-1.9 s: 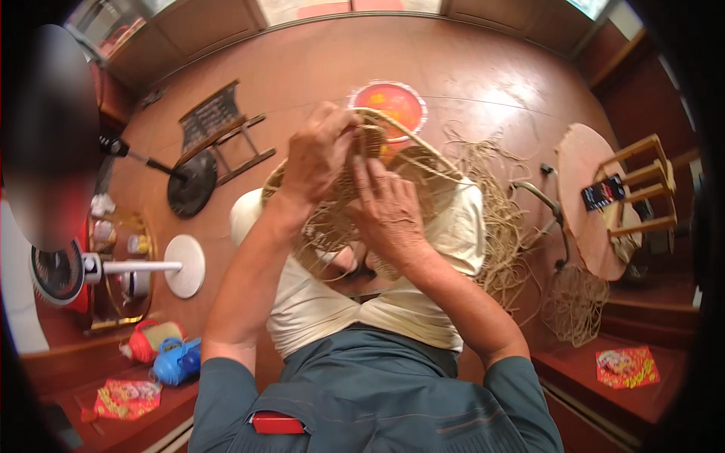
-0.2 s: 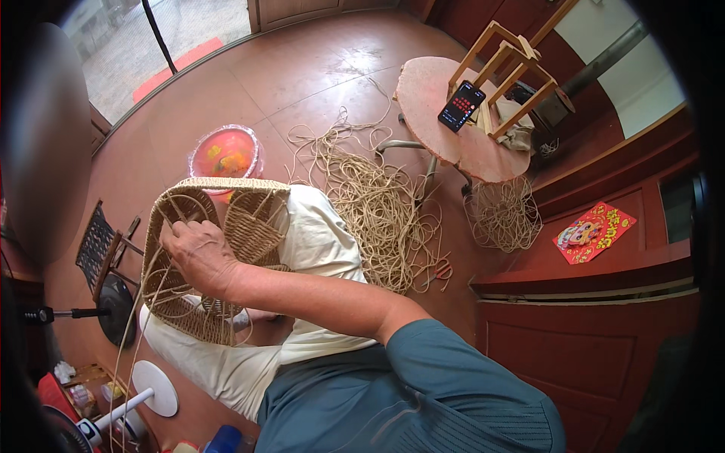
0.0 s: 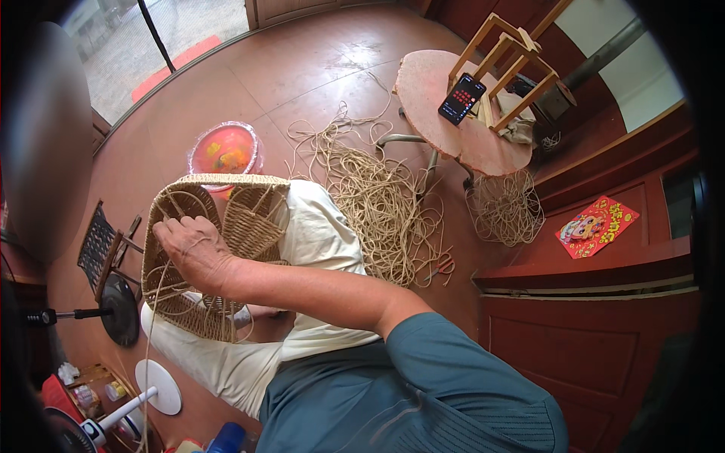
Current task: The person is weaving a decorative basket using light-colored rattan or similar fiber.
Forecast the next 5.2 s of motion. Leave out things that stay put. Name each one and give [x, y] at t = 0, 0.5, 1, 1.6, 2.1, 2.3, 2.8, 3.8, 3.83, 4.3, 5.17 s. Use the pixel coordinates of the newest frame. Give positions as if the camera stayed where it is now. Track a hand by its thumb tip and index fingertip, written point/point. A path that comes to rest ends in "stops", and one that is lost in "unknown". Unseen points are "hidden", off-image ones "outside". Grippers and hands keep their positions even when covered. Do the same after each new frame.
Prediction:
woven rattan basket with flower pattern: [230, 236] [225, 240] [230, 240] [211, 253] [220, 246] [219, 249] [220, 277] [235, 248] [235, 248] [243, 243] [215, 253]
long rattan weaving strand: [151, 323] [200, 404] [207, 427] [182, 219] [169, 167] [170, 172] [154, 210] [354, 194] [354, 198] [357, 217] [189, 218]
left hand: outside [183, 418]/[188, 421] [168, 376]/[171, 377] [186, 253]/[183, 244] [192, 226]/[189, 222] [194, 231]/[191, 228] [188, 245]/[186, 235] [212, 217]/[211, 214] [212, 216]/[210, 214] [211, 207]/[206, 199] [171, 242]/[168, 232]
right hand: [176, 251]/[166, 236] [163, 252]/[152, 234] [169, 257]/[149, 221] [212, 206]/[205, 199] [192, 176]/[191, 151] [212, 215]/[196, 177] [193, 230]/[175, 176] [497, 192]/[501, 194] [498, 196]/[501, 198] [513, 229]/[513, 235] [252, 225]/[233, 212]

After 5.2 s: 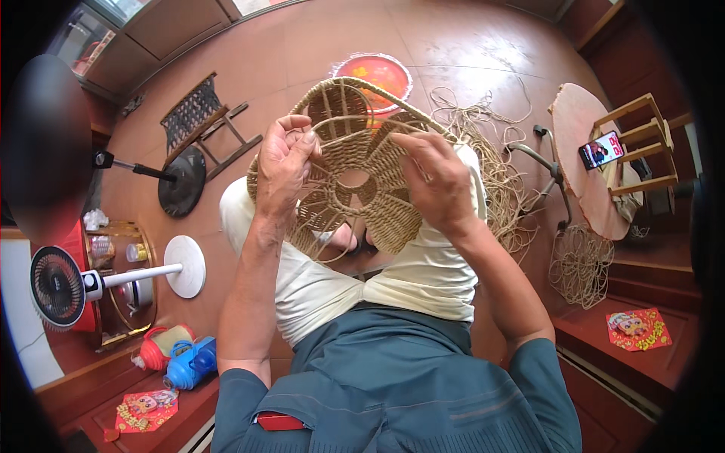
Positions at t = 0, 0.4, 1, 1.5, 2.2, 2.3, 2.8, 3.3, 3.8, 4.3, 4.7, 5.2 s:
woven rattan basket with flower pattern: [357, 164] [326, 168] [341, 180] [329, 171] [372, 164] [375, 161] [361, 158] [362, 162] [350, 167] [359, 164] [367, 161] [367, 184]
long rattan weaving strand: [346, 118] [306, 85] [350, 65] [311, 113] [182, 201] [198, 206] [199, 238] [211, 202] [305, 162] [369, 78] [361, 68] [352, 110]
left hand: [311, 131]/[309, 121] [285, 98]/[291, 93] [332, 112]/[322, 105] [303, 124]/[297, 120] [91, 288]/[94, 283] [98, 268]/[103, 262] [136, 288]/[146, 284] [150, 272]/[156, 272] [270, 175]/[274, 161] [339, 130]/[338, 125] [348, 132]/[347, 126] [351, 136]/[347, 132]
right hand: [409, 157]/[401, 135] [355, 163]/[345, 129] [345, 167]/[343, 130] [346, 160]/[342, 130] [303, 145]/[303, 130] [307, 142]/[305, 127] [281, 141]/[268, 97] [286, 138]/[284, 92] [345, 115]/[341, 99] [413, 81]/[409, 71] [386, 128]/[386, 90] [369, 117]/[368, 71]

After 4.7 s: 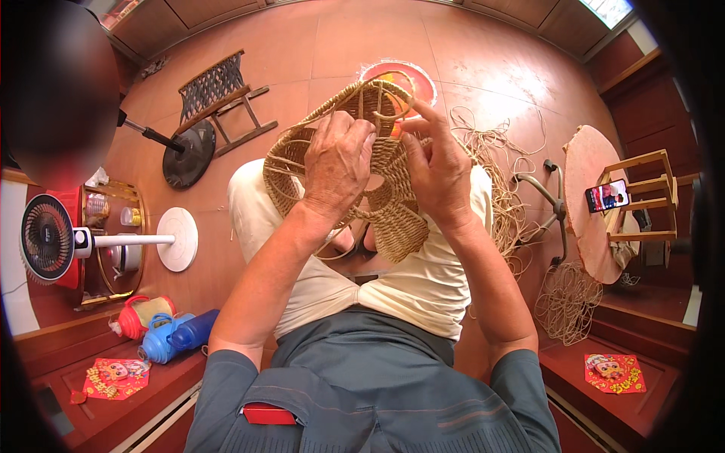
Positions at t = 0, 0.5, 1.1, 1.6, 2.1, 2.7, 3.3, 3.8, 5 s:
woven rattan basket with flower pattern: [385, 168] [385, 188] [351, 156] [348, 162] [361, 166] [383, 169] [344, 169] [351, 174] [333, 173]
long rattan weaving strand: [397, 75] [379, 114] [488, 146] [494, 189] [514, 252] [427, 123] [349, 73] [370, 82] [209, 180]
left hand: [371, 135]/[370, 129] [374, 140]/[370, 135] [406, 146]/[411, 134] [404, 137]/[406, 131] [407, 131]/[406, 112] [375, 117]/[371, 111] [331, 74]/[336, 66] [354, 110]/[343, 106] [100, 220]/[105, 231]
right hand: [409, 138]/[418, 101] [394, 124]/[402, 79] [564, 169]/[563, 155] [562, 234]/[559, 230] [562, 271]/[559, 273] [481, 176]/[490, 141] [364, 176]/[373, 128] [356, 174]/[367, 128] [334, 135]/[338, 111]

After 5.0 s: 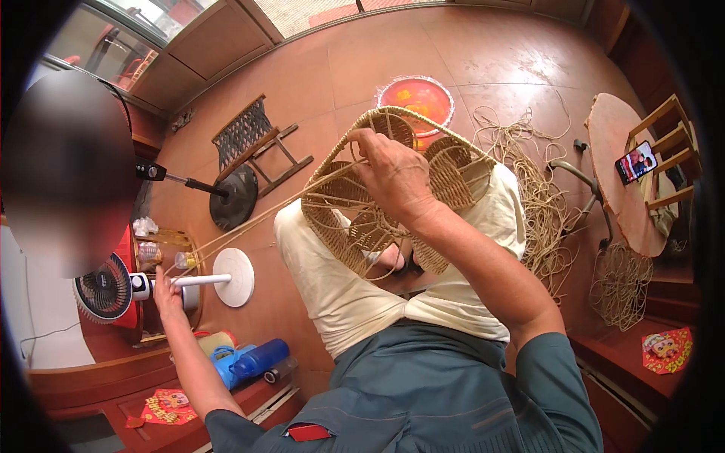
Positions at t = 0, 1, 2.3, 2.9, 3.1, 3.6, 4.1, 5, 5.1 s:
woven rattan basket with flower pattern: [368, 198] [390, 187] [395, 189] [395, 189] [395, 189] [391, 194] [375, 197] [375, 188] [372, 186]
long rattan weaving strand: [255, 220] [267, 219] [495, 247] [423, 230] [388, 242] [290, 227] [261, 275] stops
left hand: [154, 264]/[160, 273] [233, 257]/[245, 257] [418, 264]/[411, 259] [316, 238]/[303, 239] [294, 245]/[283, 247] [269, 269]/[261, 274] [191, 223]/[207, 227] [151, 174]/[161, 170] [152, 173]/[160, 170]
right hand: [361, 163]/[359, 141] [333, 155]/[329, 121] [586, 216]/[588, 208] [588, 228]/[584, 233] [536, 199]/[536, 194] [372, 172]/[371, 164] [365, 174]/[366, 169] [377, 180]/[378, 176] [373, 178]/[374, 174]

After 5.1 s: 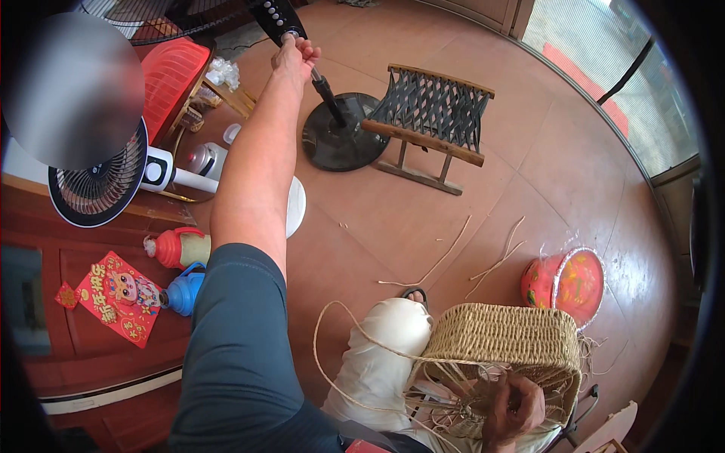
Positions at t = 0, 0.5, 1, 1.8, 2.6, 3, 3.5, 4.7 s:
woven rattan basket with flower pattern: [496, 357] [494, 359] [497, 359] [510, 363] [508, 378] [513, 371] [509, 371] [508, 389]
long rattan weaving strand: [323, 317] [324, 316] [327, 317] [354, 358] [416, 428] [414, 419] [408, 418] [616, 390]
left hand: [288, 32]/[302, 38] [294, 36]/[287, 46] [292, 47]/[289, 47] [462, 409]/[483, 393] [496, 355]/[537, 323] [509, 343]/[537, 296] [510, 341]/[531, 293] [539, 381]/[540, 378]
right hand: [509, 377]/[515, 381] [506, 379]/[513, 385] [505, 379]/[510, 384] [507, 376]/[512, 382] [503, 362]/[518, 367] [504, 363]/[538, 360] [513, 361]/[559, 352] [587, 443]/[601, 431]

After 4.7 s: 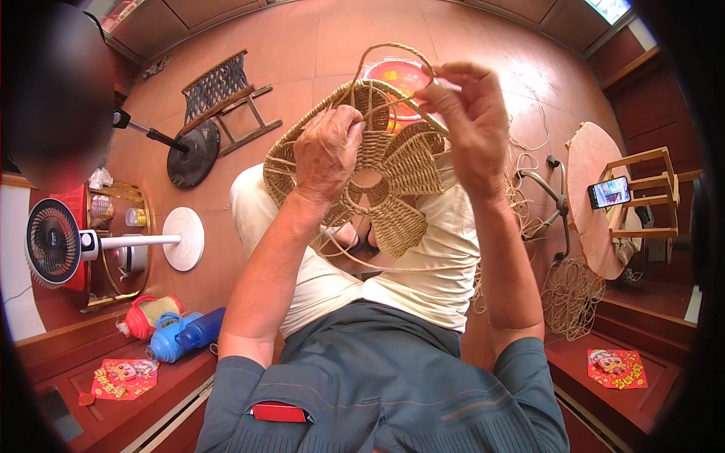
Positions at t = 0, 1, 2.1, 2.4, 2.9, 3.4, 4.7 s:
woven rattan basket with flower pattern: [372, 164] [367, 182] [382, 169] [380, 170] [381, 176] [379, 164] [361, 165]
long rattan weaving strand: [397, 48] [351, 86] [489, 192] [477, 212] [472, 188] [378, 117] [351, 172]
left hand: [359, 124]/[355, 121] [356, 130]/[361, 120] [383, 127]/[385, 123] [382, 120]/[376, 113] [381, 113]/[377, 102] [353, 122]/[347, 117] [281, 232]/[277, 211]
right hand: [432, 85]/[438, 70] [388, 116]/[396, 88] [580, 260]/[583, 266] [548, 292]/[549, 297] [530, 226]/[542, 215] [419, 151]/[420, 135] [398, 125]/[405, 123]

